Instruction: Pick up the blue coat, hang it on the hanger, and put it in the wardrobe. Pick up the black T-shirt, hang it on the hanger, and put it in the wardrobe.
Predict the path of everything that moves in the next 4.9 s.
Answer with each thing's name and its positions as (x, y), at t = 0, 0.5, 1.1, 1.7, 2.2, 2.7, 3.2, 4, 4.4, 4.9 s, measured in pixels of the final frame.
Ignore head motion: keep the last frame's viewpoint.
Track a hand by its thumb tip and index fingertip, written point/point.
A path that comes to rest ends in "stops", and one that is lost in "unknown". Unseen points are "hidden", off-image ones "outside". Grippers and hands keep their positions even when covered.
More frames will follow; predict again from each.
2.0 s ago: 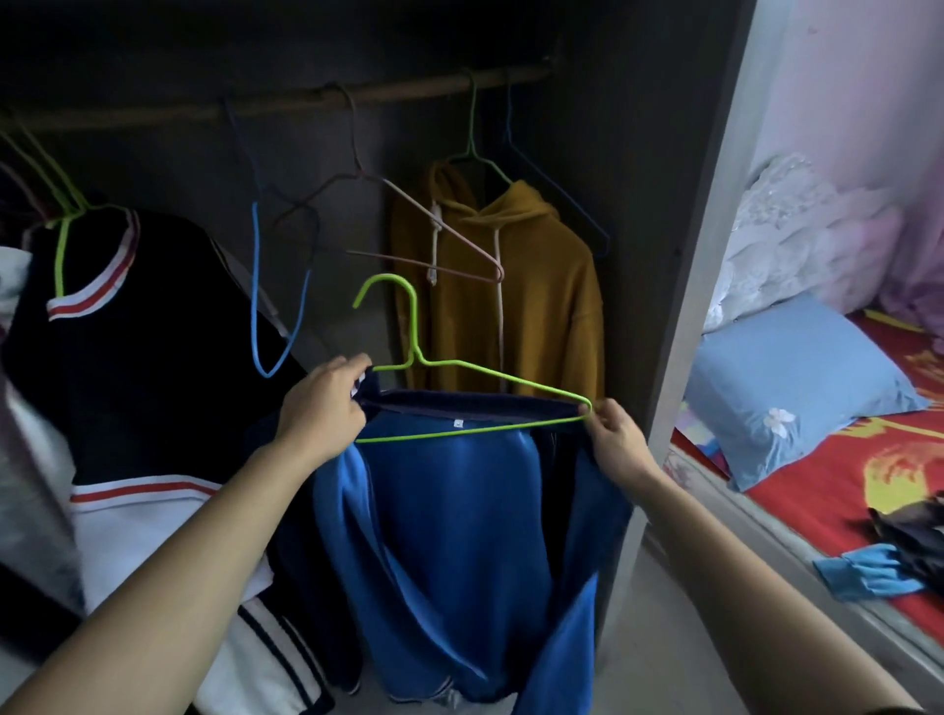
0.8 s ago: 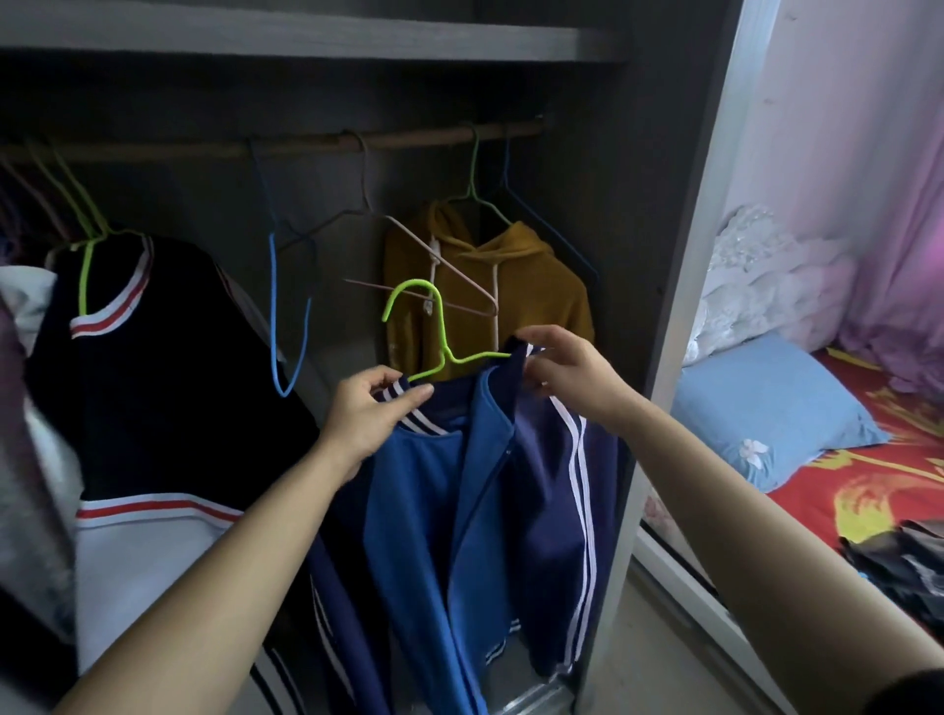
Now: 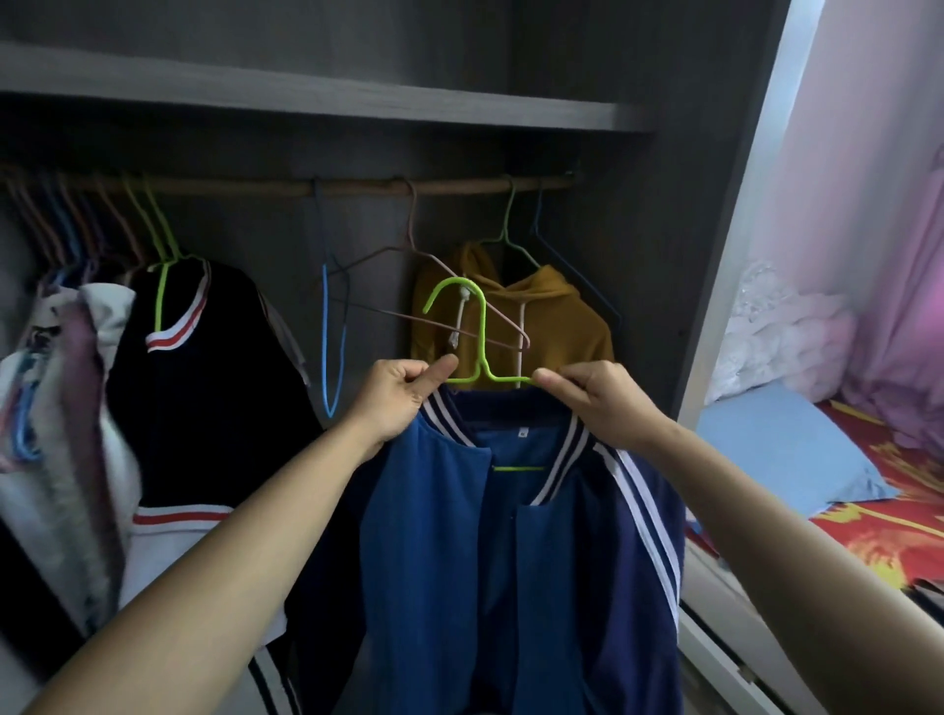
blue coat with white stripes: (494, 560) (552, 551) (584, 449) (501, 350) (470, 374) (456, 399) (456, 399) hidden hidden hidden
lime green hanger: (482, 374) (544, 368) (546, 304) (483, 209) (464, 232) (435, 239) hidden hidden hidden hidden
pale pink hanger: (425, 288) (425, 288) (396, 278) (365, 318) (365, 318) (365, 318) (365, 318) hidden hidden hidden
left hand: (457, 361)/(418, 398) (510, 349)/(517, 378) (465, 289)/(443, 307) (417, 250)/(406, 179) (418, 252)/(408, 181) (452, 344)/(446, 313) (577, 617)/(589, 546) unknown
right hand: (534, 377)/(566, 414) (604, 365)/(648, 414) (578, 316)/(600, 352) (500, 232)/(506, 250) (473, 264)/(482, 286) (528, 363)/(549, 345) outside unknown

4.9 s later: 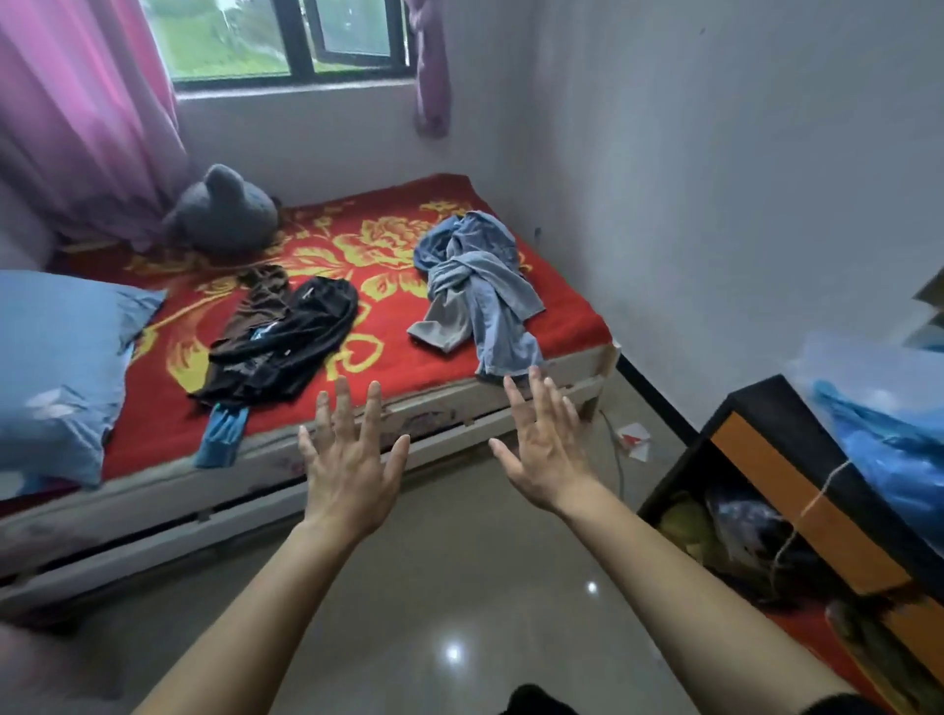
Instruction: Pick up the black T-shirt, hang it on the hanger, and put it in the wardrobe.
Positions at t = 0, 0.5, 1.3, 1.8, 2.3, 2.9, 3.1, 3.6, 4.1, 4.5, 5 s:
black T-shirt with blue sleeve: (288, 346) (288, 346) (288, 346) (288, 346) (302, 348) (294, 371) (292, 373) (257, 343) (192, 283) (193, 306) (151, 376)
left hand: (403, 440)/(369, 385) (283, 327)/(259, 296) (234, 287)/(223, 272) (293, 349)/(290, 337) (293, 357)/(293, 343) (299, 335)/(297, 345) (280, 351)/(287, 347) (221, 287)/(236, 287) (95, 253)/(92, 256) (80, 288)/(96, 288) outside/(12, 350)
right hand: (492, 439)/(513, 375) (360, 318)/(369, 280) (289, 288)/(301, 271) (320, 318)/(331, 303) (326, 318)/(323, 312) (326, 366)/(315, 352) (321, 366)/(320, 368) (271, 299)/(264, 291) (170, 179)/(165, 170) (139, 195)/(136, 199) (65, 229)/(59, 238)

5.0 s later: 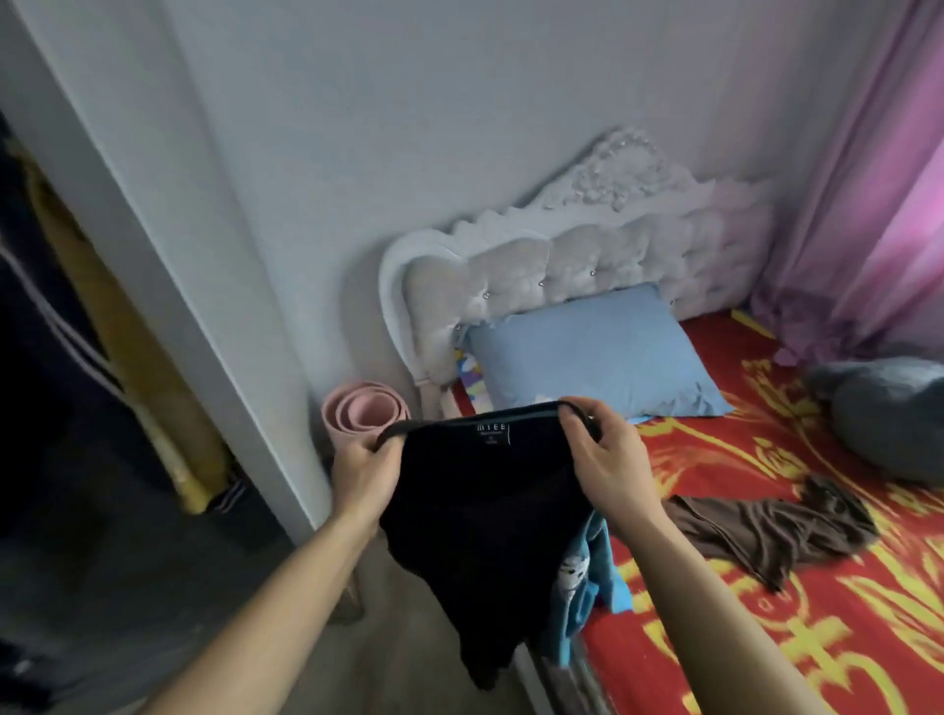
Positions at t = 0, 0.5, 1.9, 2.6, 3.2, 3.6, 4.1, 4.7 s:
black T-shirt with blue sleeve: (494, 531) (47, 643) outside outside outside outside outside outside
left hand: (400, 431)/(406, 449) outside outside outside outside outside outside outside
right hand: (564, 408)/(559, 404) (54, 445)/(66, 433) outside outside outside outside outside outside

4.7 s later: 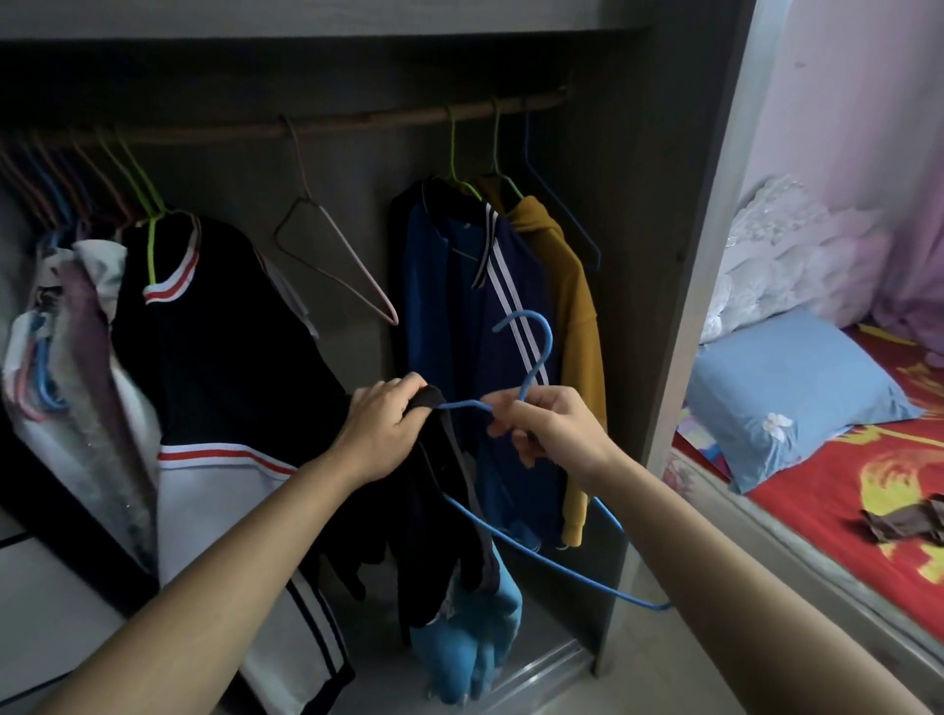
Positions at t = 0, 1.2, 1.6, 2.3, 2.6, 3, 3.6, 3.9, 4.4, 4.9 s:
black T-shirt with blue sleeve: (450, 553) (468, 554) (478, 543) (508, 572) (492, 547) (482, 517) (509, 526) (545, 510) (481, 366) (425, 354)
blue hanger: (516, 464) (475, 414) (412, 400) (472, 401) (542, 404) (462, 385) (469, 336) (482, 291) (424, 172) (412, 192)
left hand: (432, 396)/(427, 406) (426, 376)/(429, 389) (432, 381)/(399, 409) (498, 399)/(474, 404) (434, 349)/(411, 388) (425, 344)/(388, 388) (423, 384)/(427, 377) (421, 322)/(426, 323) (339, 212)/(323, 170) (340, 193)/(305, 111)
right hand: (493, 404)/(482, 410) (575, 500)/(573, 508) (614, 470)/(597, 466) (533, 433)/(521, 421) (580, 437)/(575, 436) (521, 398)/(521, 400) (537, 346)/(539, 356) (542, 300)/(551, 320) (448, 209)/(444, 197) (418, 222)/(421, 198)

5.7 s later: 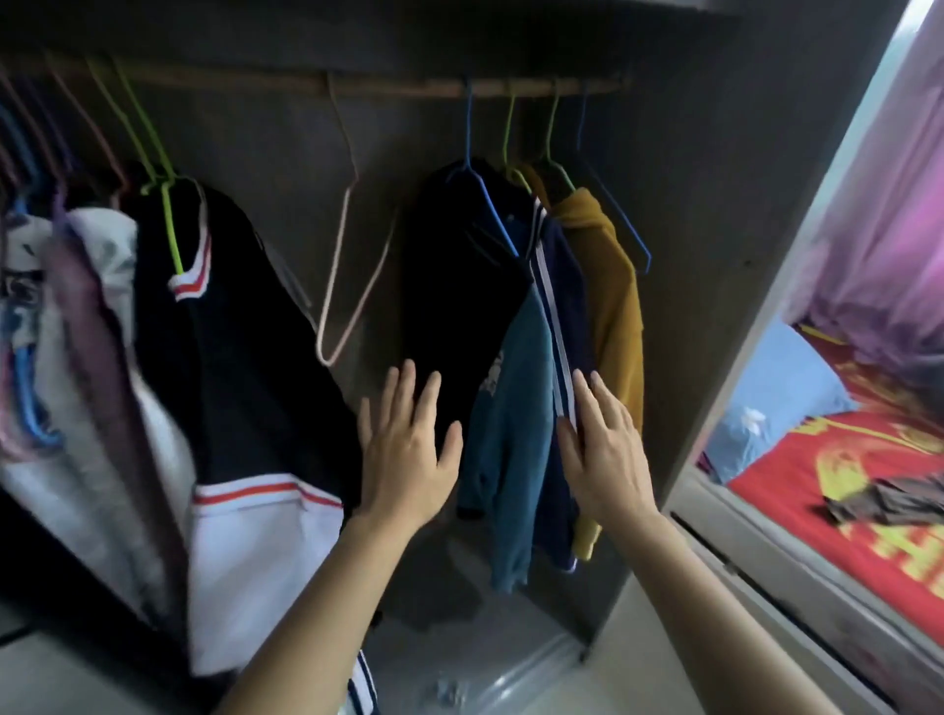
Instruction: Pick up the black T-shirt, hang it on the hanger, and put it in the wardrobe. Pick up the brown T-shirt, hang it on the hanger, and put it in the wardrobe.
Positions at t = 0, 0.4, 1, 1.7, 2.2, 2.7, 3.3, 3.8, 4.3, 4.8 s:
brown T-shirt: (889, 503) (889, 503) (889, 503) (889, 503) (889, 503) (889, 503) (932, 525) outside outside (941, 624)
left hand: (453, 424)/(432, 375) (556, 552)/(526, 498) outside outside outside outside (899, 513)/(903, 503) (930, 578)/outside outside outside
right hand: (564, 420)/(580, 372) (646, 548)/(674, 493) outside outside outside outside outside outside outside outside

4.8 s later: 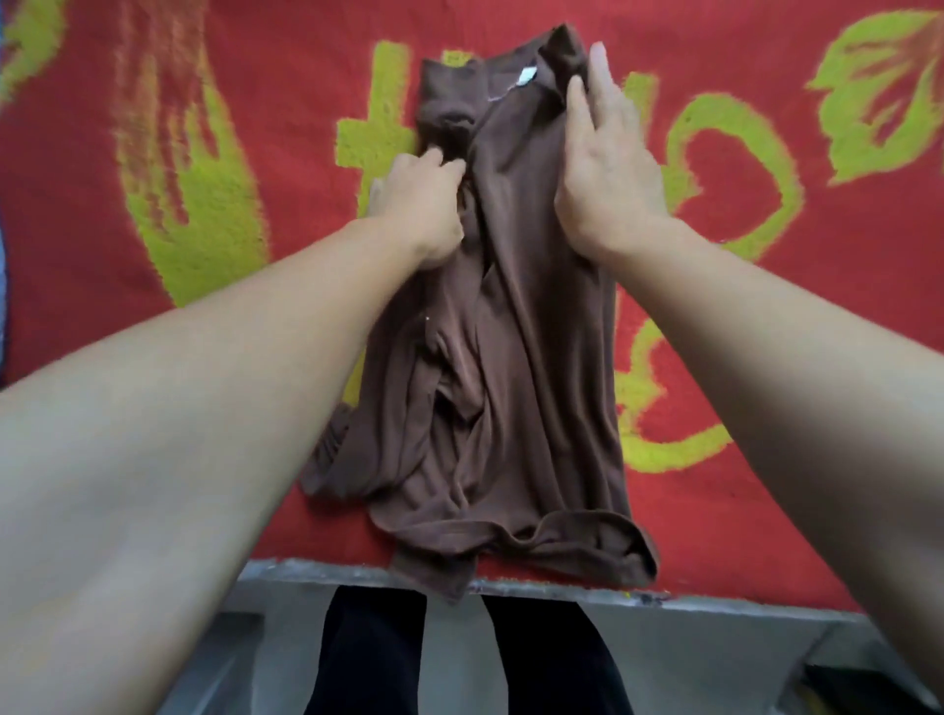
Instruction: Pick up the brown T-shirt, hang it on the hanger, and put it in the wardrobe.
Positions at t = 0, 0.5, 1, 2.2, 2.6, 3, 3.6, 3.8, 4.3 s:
brown T-shirt: (494, 339) (497, 355) (489, 477) hidden hidden hidden hidden hidden hidden
left hand: (452, 208)/(456, 165) (455, 153)/(431, 127) (411, 444)/(402, 385) unknown
right hand: (594, 155)/(587, 72) (554, 203)/(571, 181) (544, 443)/(551, 414) unknown

